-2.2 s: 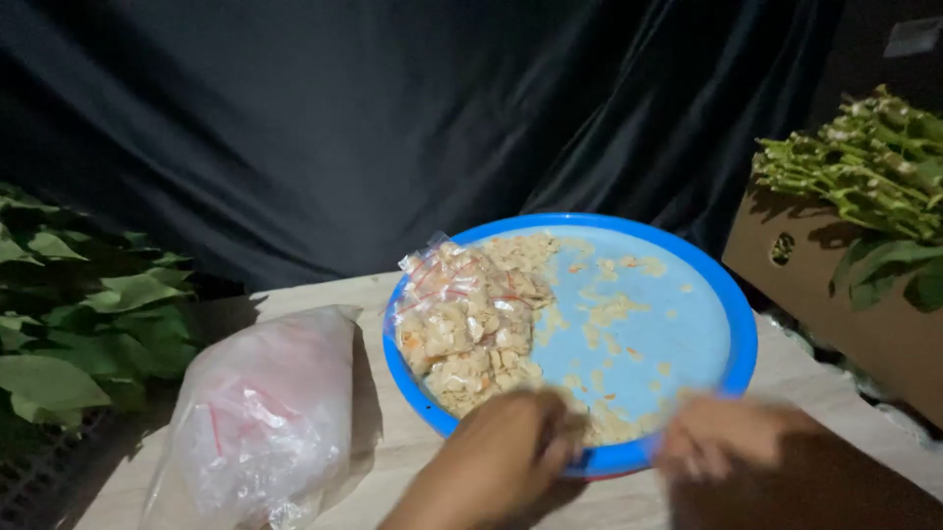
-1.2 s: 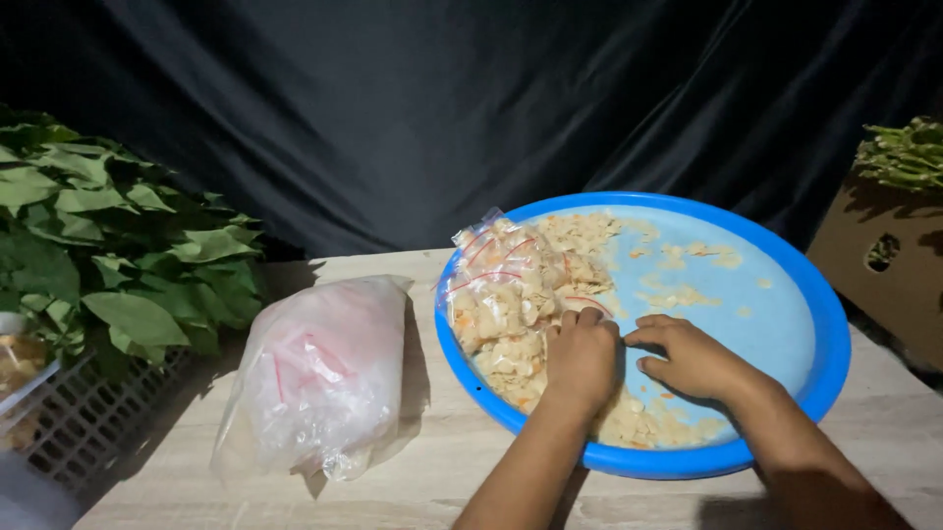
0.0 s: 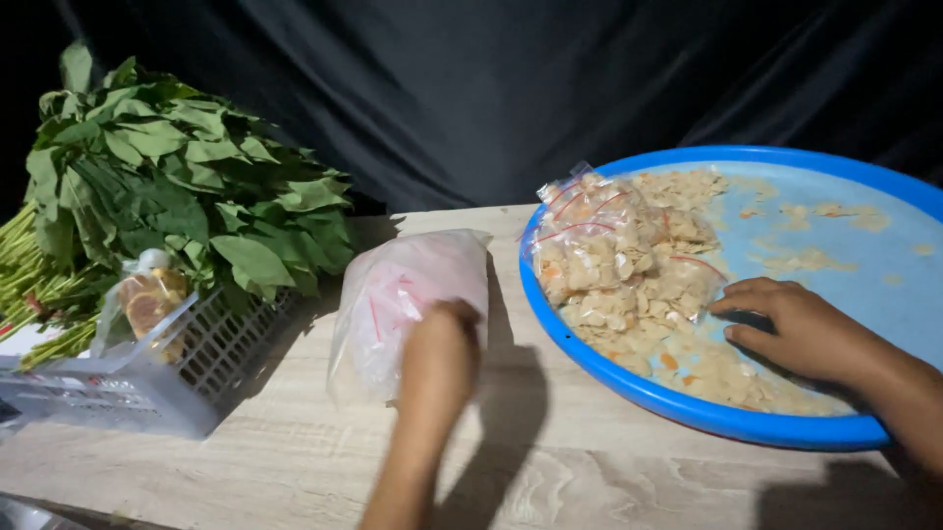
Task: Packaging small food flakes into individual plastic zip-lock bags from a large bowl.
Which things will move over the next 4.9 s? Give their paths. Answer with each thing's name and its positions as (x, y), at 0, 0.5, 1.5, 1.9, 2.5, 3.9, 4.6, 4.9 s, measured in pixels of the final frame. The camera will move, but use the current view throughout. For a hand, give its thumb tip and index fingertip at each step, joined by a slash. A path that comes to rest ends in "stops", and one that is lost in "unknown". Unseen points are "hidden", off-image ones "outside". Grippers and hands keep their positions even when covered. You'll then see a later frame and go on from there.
large translucent plastic bag: (408, 309) (417, 320) (422, 299) (421, 294) (419, 301) (422, 321) stops
stack of empty zip-lock bags: hidden hidden hidden hidden (425, 306) (506, 302) (691, 288) (762, 317)
left hand: (465, 333)/(480, 318) (425, 311)/(387, 265) (418, 315)/(404, 306) (423, 292)/(413, 297) (424, 305)/(401, 311) (504, 319)/(492, 293) (549, 301)/(530, 273) (619, 335)/(608, 304)
right hand: (728, 333)/(708, 313) (663, 322)/(645, 299) (420, 334)/(411, 297) (456, 317)/(449, 314) (447, 322)/(464, 317) (512, 291)/(510, 278) (686, 275)/(686, 263) (753, 299)/(771, 257)

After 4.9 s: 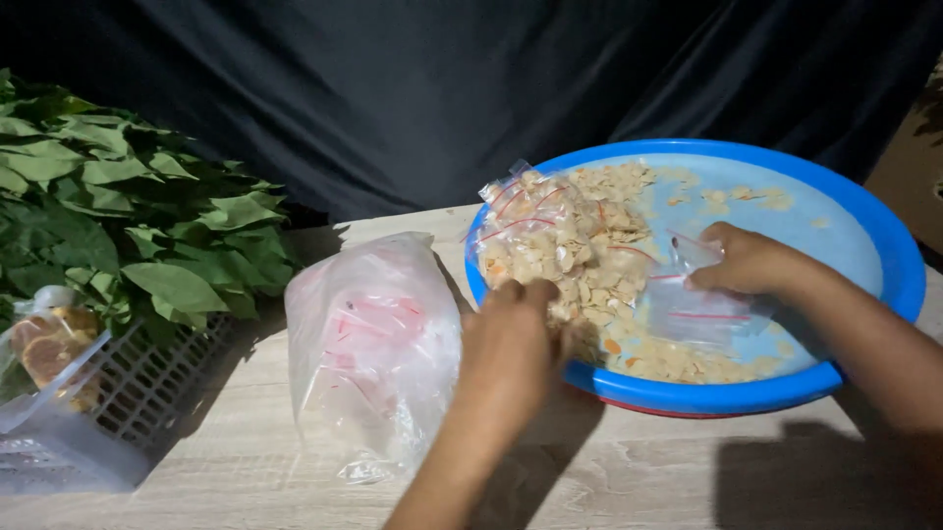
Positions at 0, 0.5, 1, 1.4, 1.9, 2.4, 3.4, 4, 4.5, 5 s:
large translucent plastic bag: (373, 353) (373, 353) (373, 353) (373, 353) (372, 335) (370, 333) (376, 339) (378, 340) (378, 338) (367, 339)
torn strip of clear plastic wrapping: hidden hidden hidden hidden hidden (425, 426) (421, 417) (420, 411) (403, 430) (403, 430)
left hand: (565, 331)/(552, 301) (602, 366)/(589, 339) (585, 331)/(579, 300) (519, 310)/(512, 290) (359, 339)/(342, 296) (348, 308)/(353, 320) (345, 315)/(353, 318) (338, 317)/(352, 315) (385, 337)/(383, 298) (363, 285)/(355, 288)
right hand: (687, 282)/(700, 241) (683, 234)/(666, 230) (655, 271)/(663, 242) (582, 220)/(571, 223) (369, 327)/(382, 340) (388, 315)/(386, 321) (387, 321)/(384, 323) (430, 320)/(426, 308) (479, 298)/(497, 295) (377, 358)/(373, 322)

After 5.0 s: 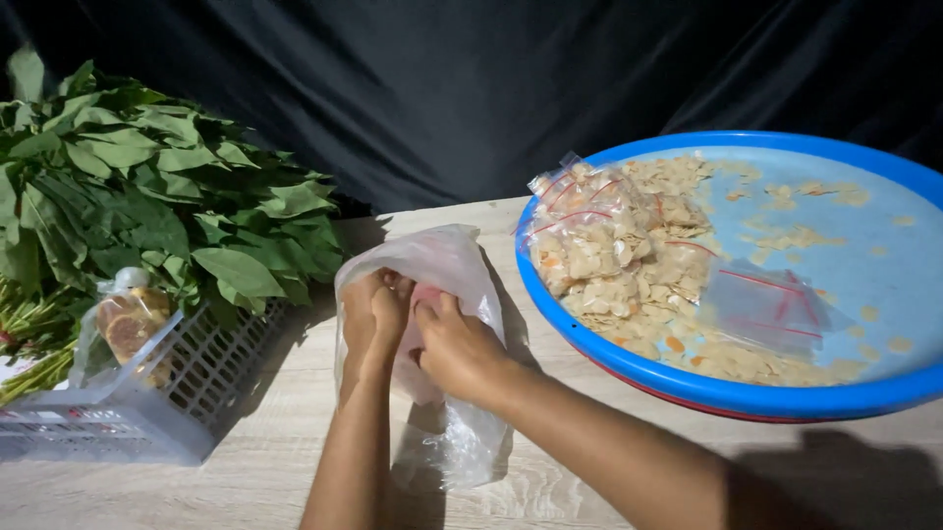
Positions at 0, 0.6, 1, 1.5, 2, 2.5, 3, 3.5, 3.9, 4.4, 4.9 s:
torn strip of clear plastic wrapping: (464, 439) (475, 416) (483, 422) (483, 438) (534, 405) (648, 340) (672, 344) (677, 312) (584, 367) (402, 454) (413, 464)
crumpled clear plastic wrapping: hidden hidden hidden hidden (484, 286) (578, 225) (643, 212) (739, 206) (724, 257) (755, 264) (755, 264)
left hand: (411, 277)/(401, 280) (418, 335)/(396, 288) (443, 308)/(422, 319) (394, 280)/(397, 291) (400, 320)/(404, 311) (411, 318)/(401, 298) (680, 299)/(569, 242) (608, 280)/(623, 265) (521, 298)/(517, 324) (427, 448)/(416, 414) (420, 435)/(419, 415)
right hand: (425, 351)/(421, 315) (457, 334)/(458, 337) (453, 323)/(463, 329) (454, 325)/(449, 330) (506, 267)/(491, 261) (598, 210)/(593, 224) (657, 190)/(654, 199) (758, 199)/(773, 196) (745, 246)/(772, 222) (524, 406)/(502, 347) (482, 400)/(468, 387)

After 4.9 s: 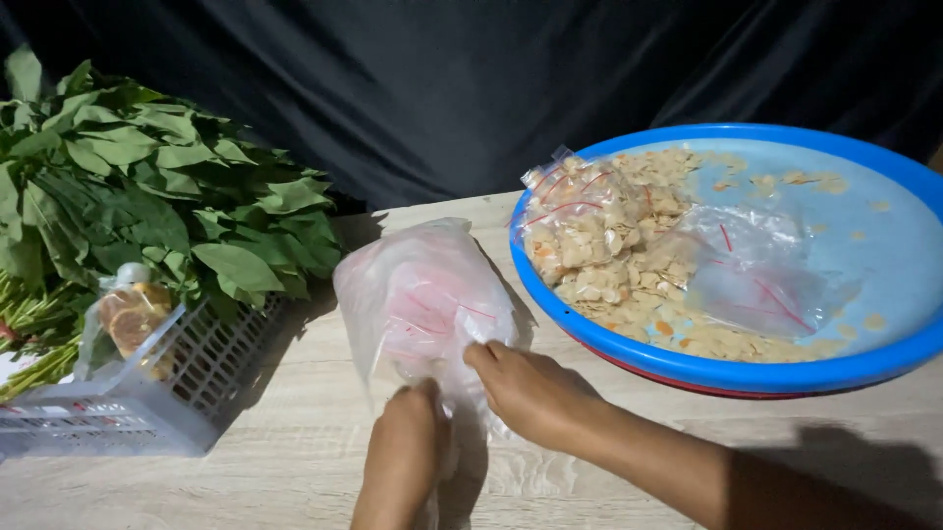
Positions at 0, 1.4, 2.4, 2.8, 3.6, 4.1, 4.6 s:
torn strip of clear plastic wrapping: (439, 442) (599, 313) (504, 341) hidden hidden hidden hidden
crumpled clear plastic wrapping: (748, 243) (748, 243) (748, 243) (748, 243) (748, 243) (748, 243) (794, 203)
small clear zip-lock bag: (530, 439) (530, 439) (530, 439) (530, 439) (609, 321) (801, 228) hidden
left hand: (434, 423)/(433, 404) (636, 235)/(627, 227) (463, 330)/(468, 315) (401, 289)/(393, 284) (435, 321)/(392, 288) (733, 273)/(720, 266) (759, 183)/(765, 186)
right hand: (496, 387)/(482, 374) (698, 234)/(692, 223) (726, 258)/(710, 224) (615, 389)/(582, 356) (612, 341)/(599, 348) (802, 216)/(783, 212) (792, 232)/(777, 185)

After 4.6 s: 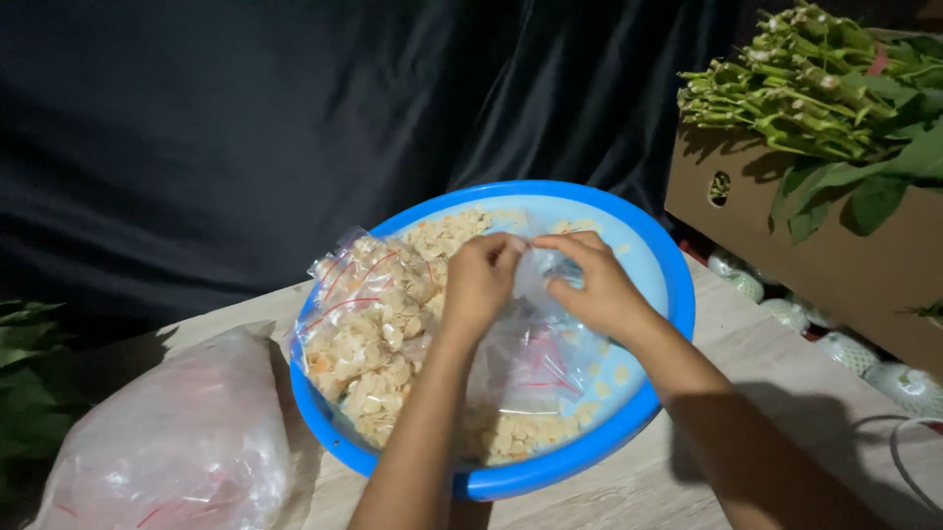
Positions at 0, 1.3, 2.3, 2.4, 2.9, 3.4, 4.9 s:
large translucent plastic bag: (177, 449) (177, 449) (182, 467) (175, 470) (158, 459) (137, 460) (137, 460)
stack of empty zip-lock bags: (538, 368) (538, 368) (538, 368) (538, 368) (538, 368) (501, 345) (539, 283)
crumpled clear plastic wrapping: (533, 272) (439, 208) (139, 469) (132, 456) hidden hidden hidden
left hand: (518, 247)/(526, 247) (428, 255)/(428, 229) (192, 463)/(152, 461) (200, 482)/(170, 461) (195, 477)/(138, 498) (412, 415)/(411, 346) (473, 308)/(466, 304)
right hand: (559, 286)/(536, 244) (577, 258)/(566, 244) (563, 272)/(554, 268) (561, 272)/(552, 268) (536, 294)/(529, 279) (507, 401)/(472, 355) (523, 308)/(520, 312)

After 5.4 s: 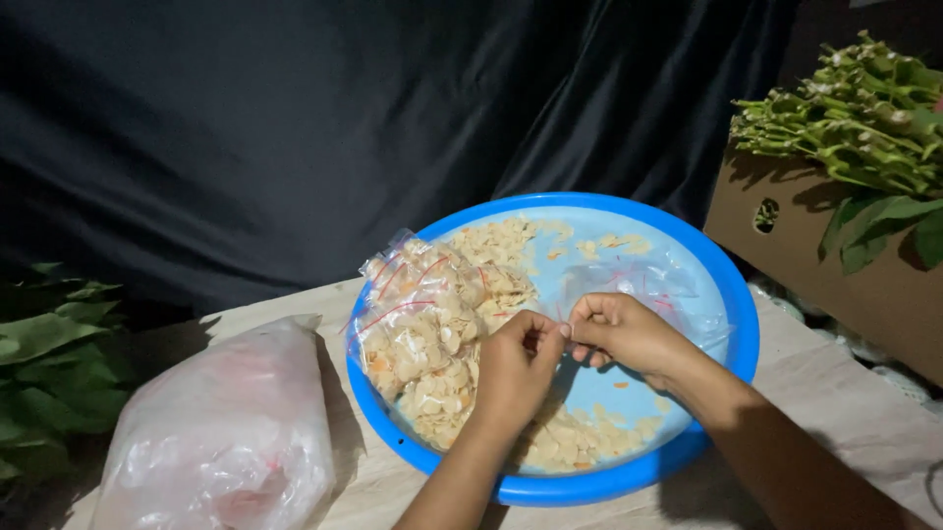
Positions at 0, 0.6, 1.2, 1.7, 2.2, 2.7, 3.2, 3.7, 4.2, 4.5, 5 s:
small clear zip-lock bag: (564, 346) (556, 350) (553, 349) (558, 346) (556, 339) (551, 339) (519, 327) (532, 330) (557, 360) stops
pinch of beige food flakes: hidden hidden hidden hidden hidden hidden (547, 407) (571, 348) (567, 302) (563, 308) (561, 309)
left hand: (565, 329)/(560, 338) (549, 334)/(550, 341) (547, 331)/(548, 348) (544, 331)/(547, 349) (582, 370)/(559, 303) (574, 363)/(552, 321) (535, 317)/(505, 292) (560, 331)/(528, 297) (580, 367)/(556, 333) stops
right hand: (564, 330)/(568, 335) (566, 340)/(563, 344) (556, 343)/(560, 347) (563, 330)/(562, 339) (564, 326)/(572, 337) (562, 328)/(564, 337) (553, 423)/(533, 393) (574, 346)/(561, 347) (570, 302)/(568, 297) (564, 307)/(562, 301) (563, 308)/(560, 301)

